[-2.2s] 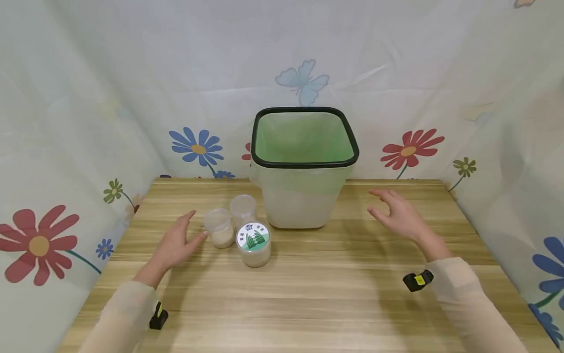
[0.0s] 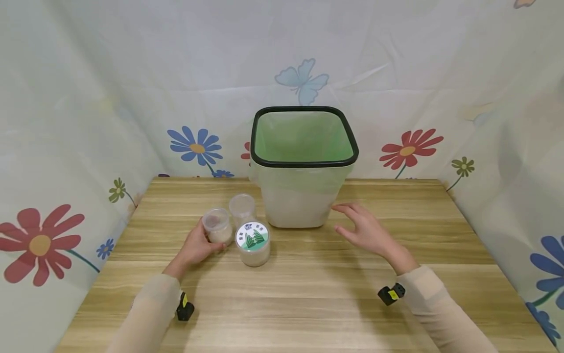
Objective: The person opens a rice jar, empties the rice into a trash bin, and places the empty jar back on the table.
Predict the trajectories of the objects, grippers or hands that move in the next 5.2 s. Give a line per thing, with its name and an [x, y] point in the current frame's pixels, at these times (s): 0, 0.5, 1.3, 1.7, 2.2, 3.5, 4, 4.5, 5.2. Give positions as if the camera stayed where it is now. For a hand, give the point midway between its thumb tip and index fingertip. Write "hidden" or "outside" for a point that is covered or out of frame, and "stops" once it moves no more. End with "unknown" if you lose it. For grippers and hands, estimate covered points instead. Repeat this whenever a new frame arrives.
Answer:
clear plastic rice jar: [218, 227] [213, 227] [208, 225] [216, 222] [239, 226] [277, 229] [283, 230] stops
clear plastic jar lid: [215, 219] [212, 218] [211, 216] [221, 214] [246, 218] [290, 222] [297, 225] stops
left hand: [227, 229] [221, 230] [214, 229] [222, 226] [242, 229] [278, 232] [283, 232] [285, 232] [289, 232]
right hand: [336, 217] [331, 219] [321, 222] [314, 224] [304, 226] [297, 222] [294, 224] [297, 225] [301, 227]

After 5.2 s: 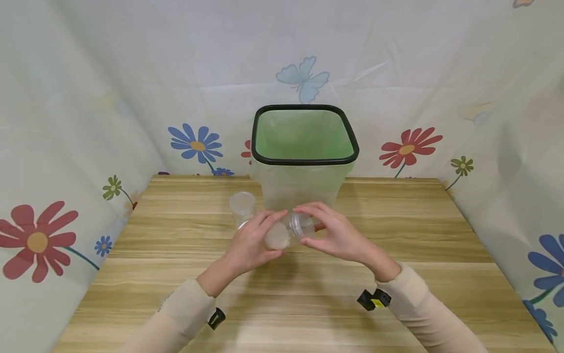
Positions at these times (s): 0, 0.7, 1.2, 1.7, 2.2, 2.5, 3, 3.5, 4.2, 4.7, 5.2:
right hand: [302, 224] [301, 231] [303, 231] [304, 228] [305, 211] stops

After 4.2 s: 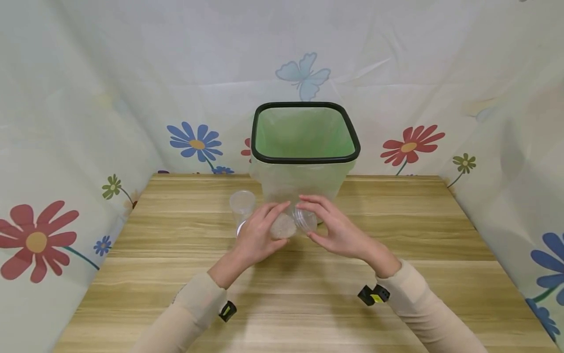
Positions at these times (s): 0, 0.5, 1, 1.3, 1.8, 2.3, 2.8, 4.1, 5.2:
clear plastic rice jar: [289, 223] [290, 222] [290, 222] [289, 222] [291, 222] [293, 222] [292, 223] [287, 220] [277, 220]
clear plastic jar lid: [306, 218] [306, 215] [306, 216] [305, 217] [308, 218] [308, 216] [307, 217] [311, 217] [321, 227]
left hand: [293, 220] [293, 221] [293, 220] [293, 220] [293, 221] [296, 221] [294, 222] [290, 219] [278, 218]
right hand: [306, 218] [306, 212] [305, 214] [305, 215] [307, 219] [310, 207] [307, 214] [311, 216] [318, 226]

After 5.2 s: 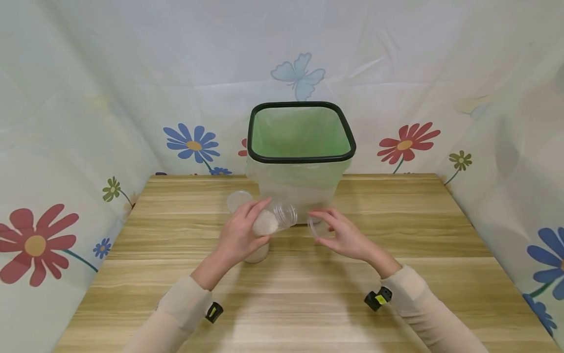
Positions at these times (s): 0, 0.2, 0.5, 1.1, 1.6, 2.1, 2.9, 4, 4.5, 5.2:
clear plastic rice jar: [274, 220] [274, 219] [275, 220] [274, 221] [273, 222] [273, 222] [274, 222] [255, 218] [234, 206] hidden
clear plastic jar lid: [318, 227] [321, 230] [327, 232] [334, 230] [341, 224] [343, 221] [339, 219] [344, 219] stops
left hand: [275, 217] [274, 218] [276, 219] [276, 220] [275, 220] [274, 221] [276, 221] [257, 219] [236, 207] unknown
right hand: [315, 225] [318, 227] [323, 229] [331, 228] [340, 221] [340, 217] [339, 217] [348, 204] [353, 191] unknown

